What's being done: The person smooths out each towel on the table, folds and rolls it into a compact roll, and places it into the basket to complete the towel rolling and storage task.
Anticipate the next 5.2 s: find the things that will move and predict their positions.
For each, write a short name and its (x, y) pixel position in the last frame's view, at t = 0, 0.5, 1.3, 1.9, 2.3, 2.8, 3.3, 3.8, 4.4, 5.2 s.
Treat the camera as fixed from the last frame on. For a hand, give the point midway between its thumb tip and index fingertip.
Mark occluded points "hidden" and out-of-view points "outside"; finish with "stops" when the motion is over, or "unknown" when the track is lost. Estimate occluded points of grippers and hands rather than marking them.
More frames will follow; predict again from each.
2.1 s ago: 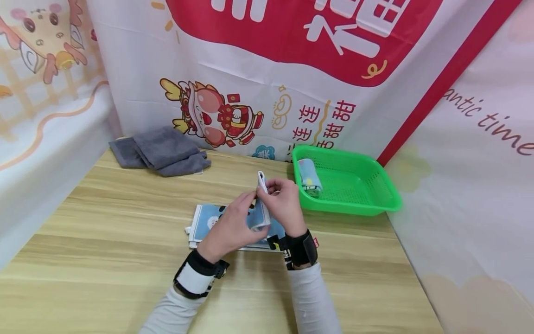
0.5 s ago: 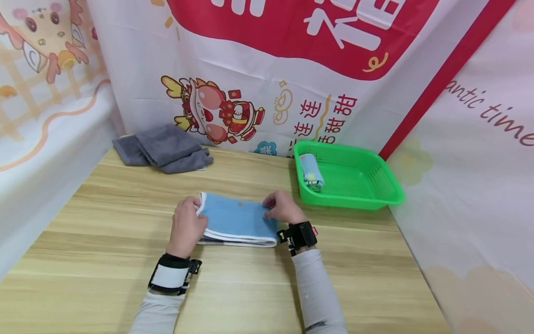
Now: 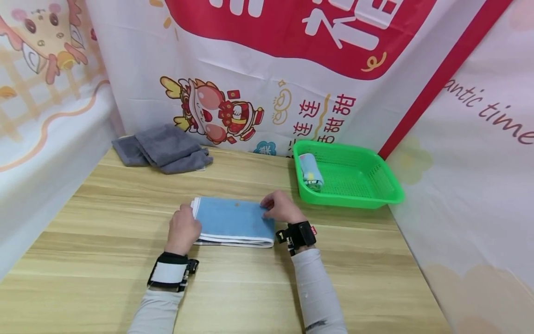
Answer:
blue towel with white trim: (234, 222) (232, 222) (235, 219) (244, 211) (253, 203) (255, 199) (254, 197) (256, 200) (253, 201) (252, 209)
left hand: (188, 218) (186, 216) (222, 212) (235, 206) (244, 224) (243, 227) (244, 219) stops
right hand: (258, 212) (257, 212) (264, 223) (262, 222) (256, 222) (252, 223) (256, 222) (253, 217) (258, 220) (253, 215)

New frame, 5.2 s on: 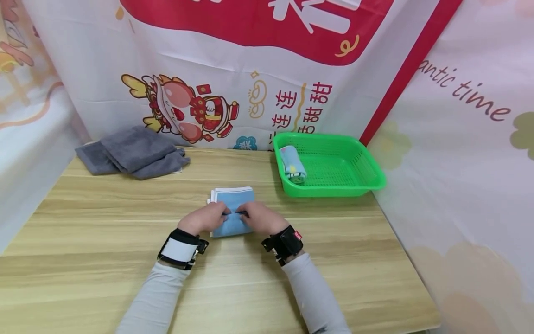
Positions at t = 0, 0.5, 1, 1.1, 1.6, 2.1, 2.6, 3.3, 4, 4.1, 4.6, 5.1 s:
blue towel with white trim: (232, 210) (234, 206) (233, 212) (232, 213) (226, 207) (226, 213) (222, 211) (300, 153) (315, 146) (315, 146) (308, 155) (309, 158)
left hand: (226, 217) (228, 207) (225, 214) (223, 213) (222, 198) (224, 213) (204, 191) (191, 189) (191, 192) (192, 193) stops
right hand: (234, 216) (239, 218) (232, 208) (232, 206) (230, 208) (227, 214) (231, 215) (297, 161) (315, 152) (314, 152) (305, 162) (305, 166)

